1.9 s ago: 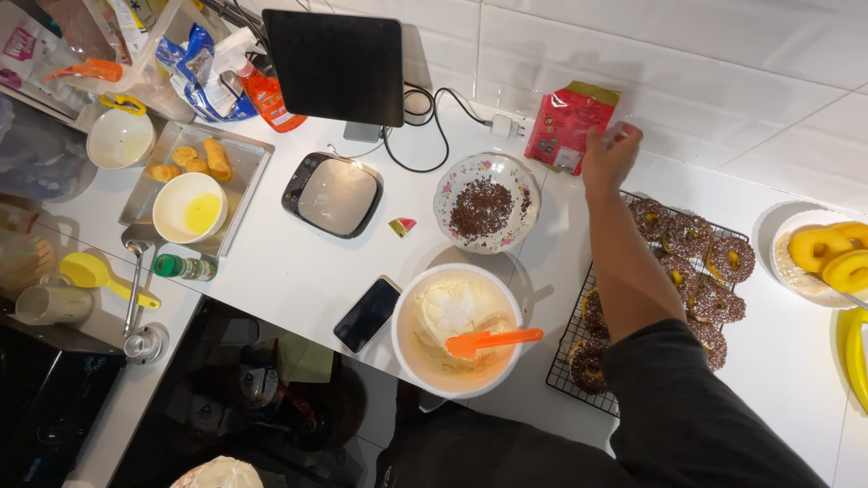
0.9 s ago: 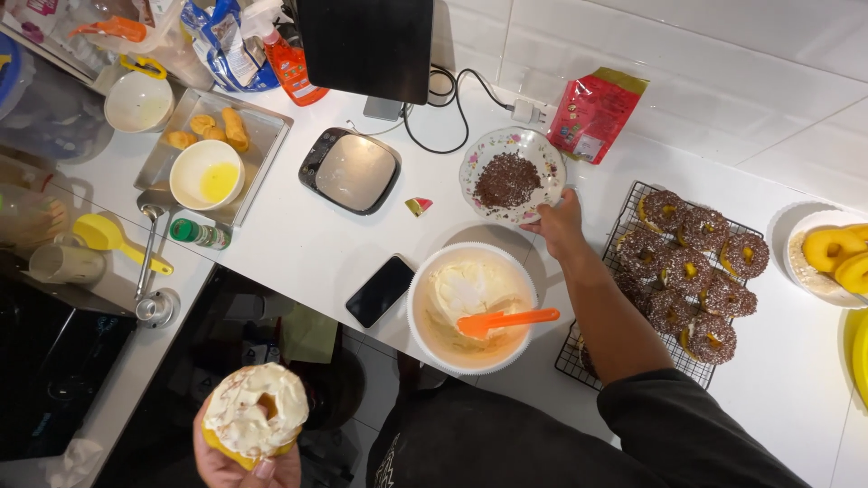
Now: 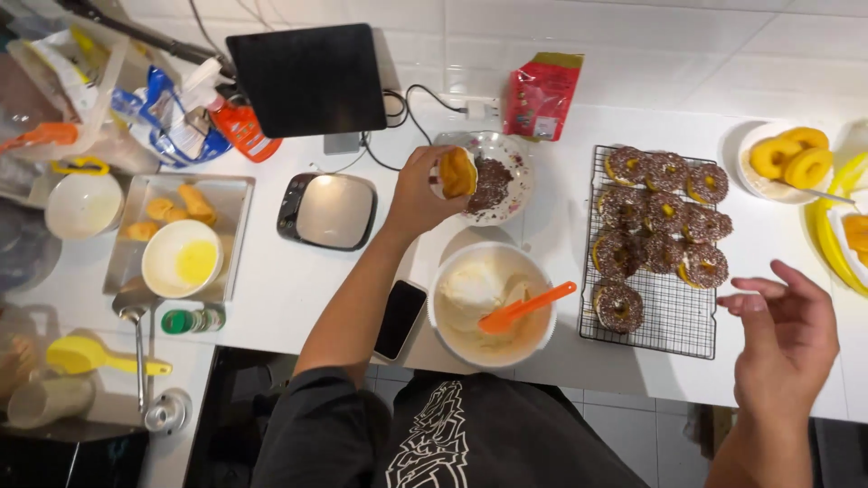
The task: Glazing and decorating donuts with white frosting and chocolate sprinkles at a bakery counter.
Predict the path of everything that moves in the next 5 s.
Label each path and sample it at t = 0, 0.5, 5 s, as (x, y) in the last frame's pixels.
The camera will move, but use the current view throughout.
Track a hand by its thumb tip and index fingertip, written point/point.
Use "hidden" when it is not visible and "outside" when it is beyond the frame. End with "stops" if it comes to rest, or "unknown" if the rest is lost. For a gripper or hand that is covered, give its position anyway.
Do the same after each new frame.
round frosted donut: (456, 174) (491, 170) (748, 304)
left hand: (466, 200)/(456, 152) (476, 193)/(481, 129) (337, 432)/(346, 415)
right hand: (751, 291)/(772, 269) (743, 305)/(766, 282) (779, 319)/(754, 298)

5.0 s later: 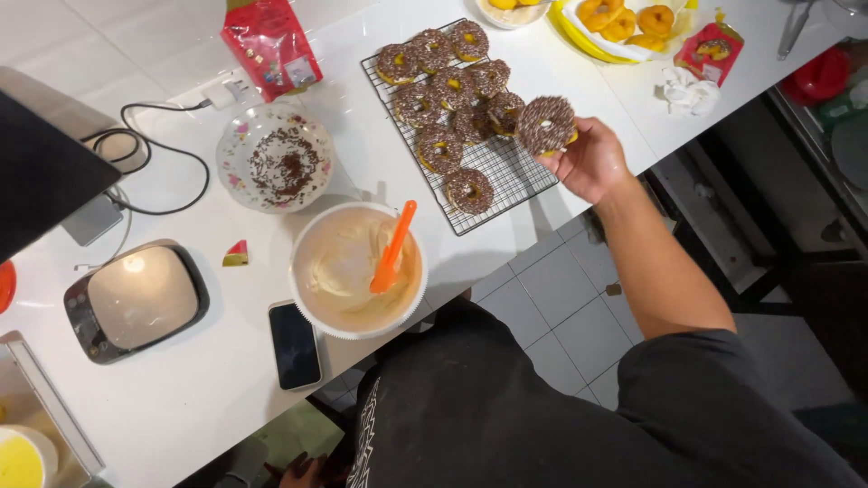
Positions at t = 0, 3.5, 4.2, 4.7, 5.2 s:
round frosted donut: (545, 125) (485, 161) stops
lumpy golden donut: hidden outside outside outside (672, 243)
right hand: (571, 122)/(548, 117) (626, 24)/outside outside outside (706, 269)/(681, 205)

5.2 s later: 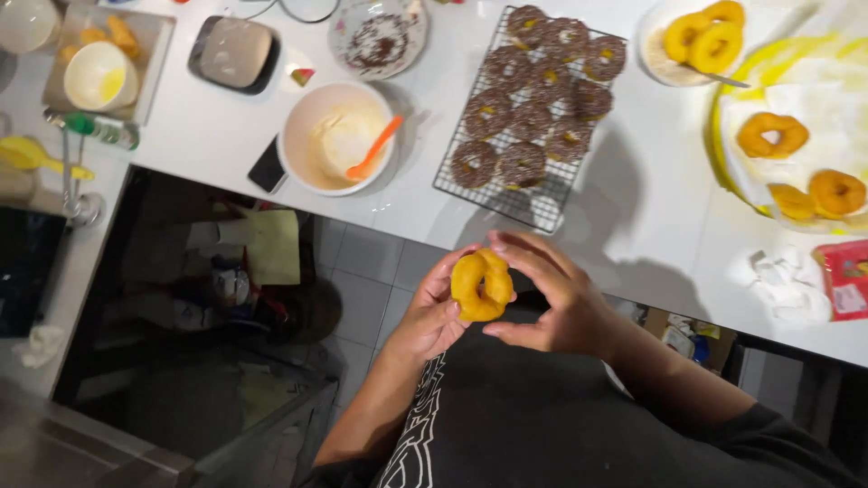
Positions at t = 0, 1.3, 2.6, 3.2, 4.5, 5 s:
lumpy golden donut: (480, 285) (234, 176) (217, 105) (191, 68) (193, 88) (201, 95)
orange spatula: (374, 149) (325, 150) (391, 151) (315, 130) (339, 118) (338, 108)
left hand: (464, 305)/(478, 242) (212, 179)/(232, 161) (192, 96)/(223, 88) (161, 39)/(218, 52) (153, 54)/(227, 70) (167, 66)/(226, 72)
right hand: (479, 328)/(492, 245) (275, 122)/(283, 109) (376, 111)/(379, 112) (209, 102)/(241, 116) (247, 92)/(287, 109) (255, 83)/(278, 88)

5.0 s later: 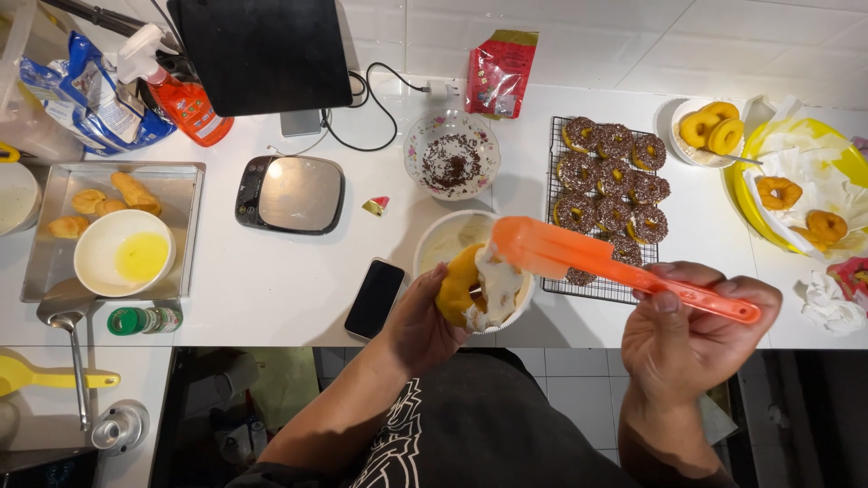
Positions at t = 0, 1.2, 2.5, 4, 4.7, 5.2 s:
lumpy golden donut: (479, 287) (491, 293) (471, 238) (497, 271) (504, 310) (508, 305)
orange spatula: (621, 270) (663, 319) (541, 364) (675, 345) (677, 314) (682, 326)
left hand: (444, 266)/(487, 255) (473, 331)/(468, 267) (449, 245)/(465, 217) (471, 295)/(473, 239) (467, 292)/(497, 271) (471, 302)/(496, 265)
right hand: (662, 289)/(722, 297) (720, 310)/(760, 306) (548, 443)/(539, 446) (763, 421)/(782, 402) (771, 350)/(781, 336) (780, 372)/(782, 354)

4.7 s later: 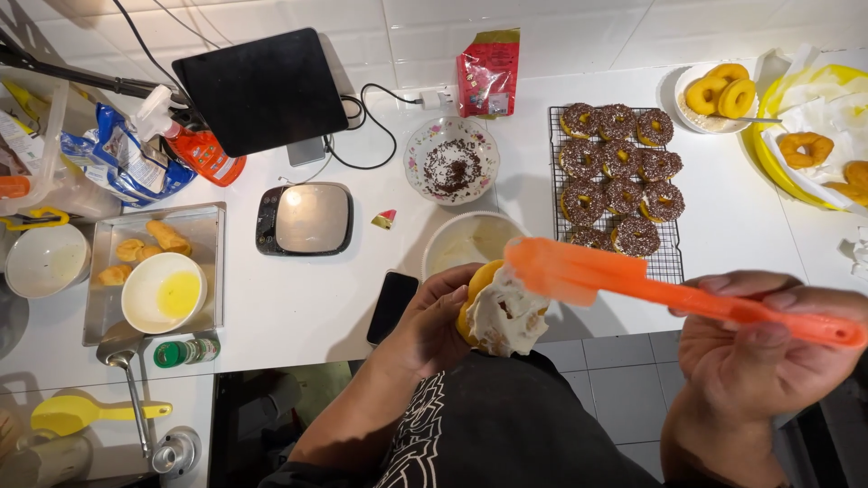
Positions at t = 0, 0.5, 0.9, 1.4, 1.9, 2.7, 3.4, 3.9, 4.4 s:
orange spatula: (675, 294) (679, 306) (678, 335) (707, 356) (696, 369) (698, 346) (684, 372) (693, 330) (690, 281)
left hand: (463, 295)/(493, 271) (464, 305)/(488, 265) (475, 325)/(483, 261) (490, 330)/(455, 264) (503, 338)/(467, 260) (476, 321)/(487, 256) (480, 332)/(467, 273) (493, 325)/(475, 297) (483, 323)/(475, 267)
right hand: (773, 321)/(787, 305) (781, 343)/(789, 324) (782, 386)/(791, 374) (829, 400)/(820, 387) (838, 432)/(826, 398) (818, 367)/(815, 359) (806, 445)/(832, 444) (785, 348)/(792, 345) (787, 266)/(785, 253)

